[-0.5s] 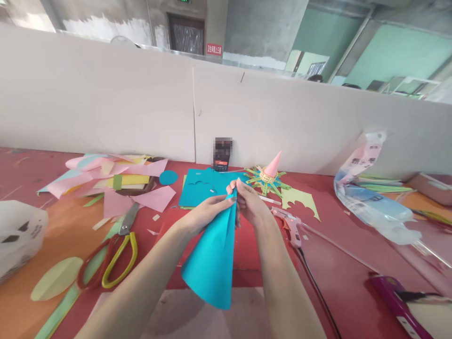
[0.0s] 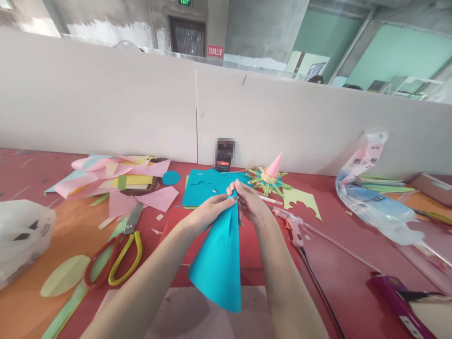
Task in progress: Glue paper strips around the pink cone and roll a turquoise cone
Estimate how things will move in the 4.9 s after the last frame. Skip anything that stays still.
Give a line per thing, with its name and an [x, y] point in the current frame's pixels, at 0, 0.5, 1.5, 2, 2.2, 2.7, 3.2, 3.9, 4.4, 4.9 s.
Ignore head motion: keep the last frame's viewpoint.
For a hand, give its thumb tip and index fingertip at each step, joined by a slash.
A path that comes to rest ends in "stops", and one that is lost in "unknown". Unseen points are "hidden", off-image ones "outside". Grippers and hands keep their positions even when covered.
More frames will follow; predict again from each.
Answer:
turquoise paper cone: [220, 260] [209, 237] [212, 238] [216, 238] [217, 240] [219, 241] [220, 241] [218, 239] [218, 236] [218, 234]
pink hot glue gun: [292, 223] [290, 218] [296, 216] [270, 206] [263, 208] [259, 209] [260, 208] [258, 209] [273, 205] [284, 213]
left hand: [236, 197]/[239, 208] [218, 184]/[220, 190] [222, 187]/[224, 194] [225, 189]/[225, 193] [228, 190]/[228, 195] [230, 192]/[228, 196] [232, 194]/[230, 200] [229, 191]/[228, 196] [227, 190]/[226, 193] [226, 187]/[226, 192]
right hand: [237, 181]/[230, 190] [296, 215]/[297, 216] [292, 222]/[301, 225] [259, 218]/[273, 216] [256, 221]/[270, 215] [254, 224]/[266, 217] [257, 224]/[267, 218] [255, 224]/[266, 218] [264, 217]/[276, 216] unknown

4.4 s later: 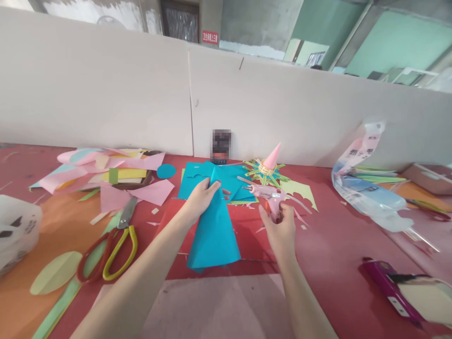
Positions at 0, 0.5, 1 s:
pink hot glue gun: [271, 196] [281, 204] [289, 210]

